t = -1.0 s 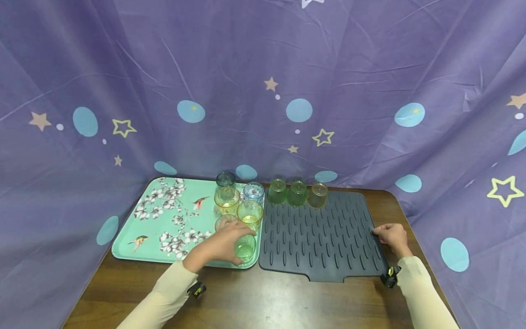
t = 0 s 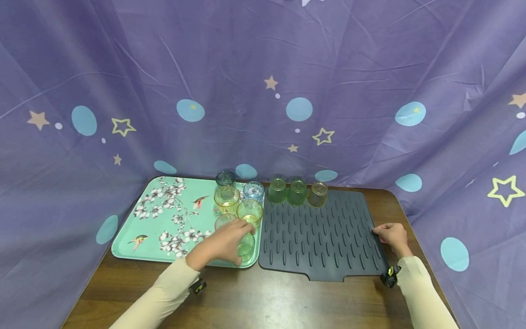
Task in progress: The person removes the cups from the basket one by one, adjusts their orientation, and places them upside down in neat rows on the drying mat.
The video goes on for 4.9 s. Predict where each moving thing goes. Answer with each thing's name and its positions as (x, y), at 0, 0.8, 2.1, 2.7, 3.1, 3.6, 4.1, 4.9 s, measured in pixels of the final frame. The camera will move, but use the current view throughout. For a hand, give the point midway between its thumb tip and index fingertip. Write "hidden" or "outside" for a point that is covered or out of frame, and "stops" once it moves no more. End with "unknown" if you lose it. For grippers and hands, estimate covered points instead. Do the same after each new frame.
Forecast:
green glass cup: (244, 247) (257, 248) (270, 187) (295, 188) (292, 196) hidden hidden hidden
left hand: (240, 248) (253, 246) (267, 189) (285, 186) (288, 195) (285, 204) (282, 205) (282, 209)

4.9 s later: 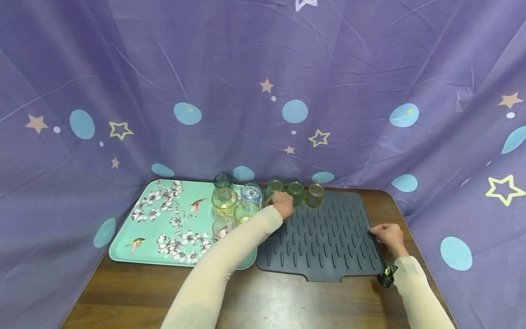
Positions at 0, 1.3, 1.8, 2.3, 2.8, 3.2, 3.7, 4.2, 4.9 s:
pink glass cup: (224, 228) (224, 228) (224, 228) (224, 229) (224, 229) (222, 229) (213, 226) (214, 195) (243, 169)
left hand: (279, 210) (260, 187) (216, 202) (218, 230) (221, 231) (218, 231) (207, 226) (204, 196) (235, 169)

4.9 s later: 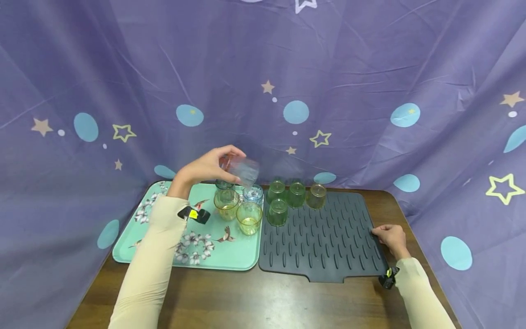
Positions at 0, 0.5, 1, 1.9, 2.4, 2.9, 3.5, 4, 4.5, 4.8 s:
pink glass cup: (242, 170) (275, 164) (314, 171) (347, 187) (346, 196) (343, 199) stops
left hand: (236, 170) (267, 164) (306, 171) (342, 190) (344, 195) (344, 200) (344, 198) (345, 199) (336, 181) (320, 174)

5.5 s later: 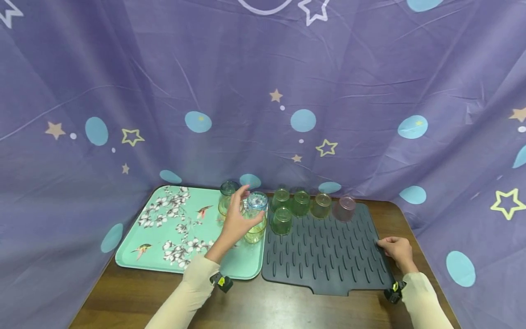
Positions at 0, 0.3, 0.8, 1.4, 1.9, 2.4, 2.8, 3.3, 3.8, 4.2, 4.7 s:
yellow glass cup: (254, 228) (254, 228) (252, 226) (252, 225) (254, 227) (252, 225) (250, 217) (247, 199) (258, 188) (286, 192) (305, 203)
left hand: (251, 198) (242, 215) (243, 226) (246, 226) (249, 227) (247, 225) (241, 212) (235, 196) (251, 185) (283, 192) (300, 203)

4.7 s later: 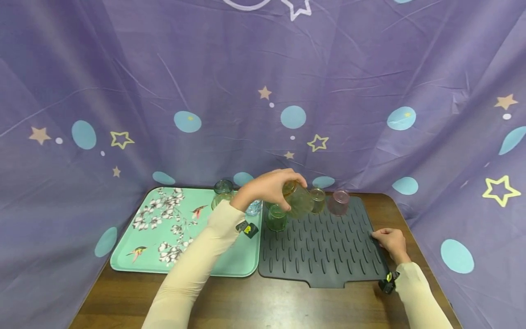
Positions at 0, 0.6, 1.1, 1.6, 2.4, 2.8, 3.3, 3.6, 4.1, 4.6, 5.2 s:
yellow glass cup: (298, 198) (317, 200) (321, 203) (311, 207) (303, 217) stops
left hand: (292, 199) (315, 198) (320, 204) (309, 210) (301, 218) (299, 218) (301, 217) (302, 216) (305, 199) (257, 177) (216, 191)

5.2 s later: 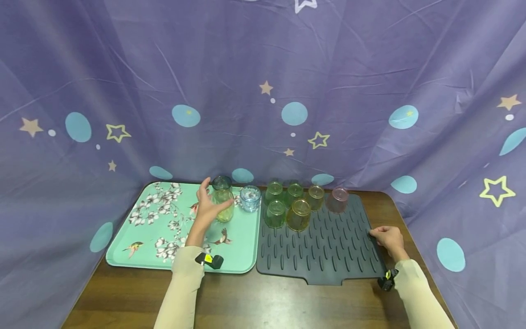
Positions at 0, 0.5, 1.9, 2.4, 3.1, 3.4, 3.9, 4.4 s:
yellow glass cup: (223, 206) (223, 206) (221, 205) (221, 205) (213, 200) (212, 195) (201, 191) (223, 185)
left hand: (215, 188) (202, 188) (213, 210) (215, 209) (207, 201) (199, 195) (190, 190) (216, 181)

